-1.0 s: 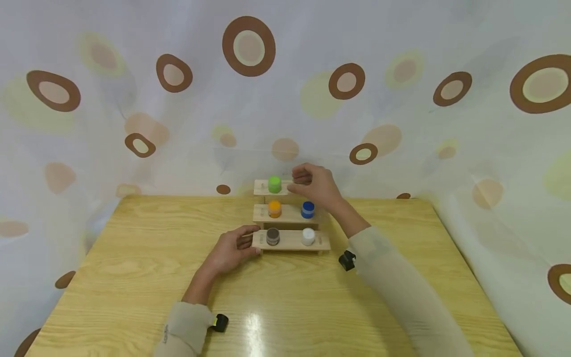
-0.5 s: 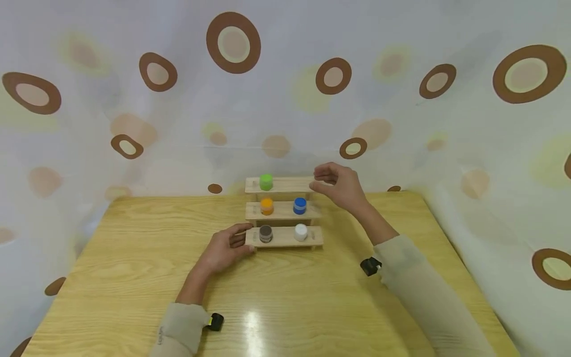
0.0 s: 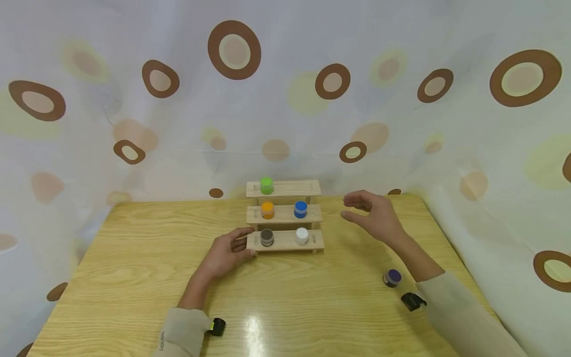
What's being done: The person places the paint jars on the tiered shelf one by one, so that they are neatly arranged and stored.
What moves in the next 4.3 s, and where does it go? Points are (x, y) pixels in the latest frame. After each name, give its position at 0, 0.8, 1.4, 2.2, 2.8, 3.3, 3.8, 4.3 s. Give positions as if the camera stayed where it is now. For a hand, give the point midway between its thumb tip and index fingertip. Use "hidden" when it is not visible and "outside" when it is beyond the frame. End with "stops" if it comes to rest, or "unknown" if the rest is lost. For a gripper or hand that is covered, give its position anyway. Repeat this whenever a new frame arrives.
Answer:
small paint jar with purple lid: (392, 278) (392, 278) (392, 278) (388, 273) (374, 244) (350, 212) (323, 186) (305, 180)
right hand: (347, 206) (378, 249) (383, 266) (387, 268) (373, 241) (351, 212) (324, 187) (306, 179)

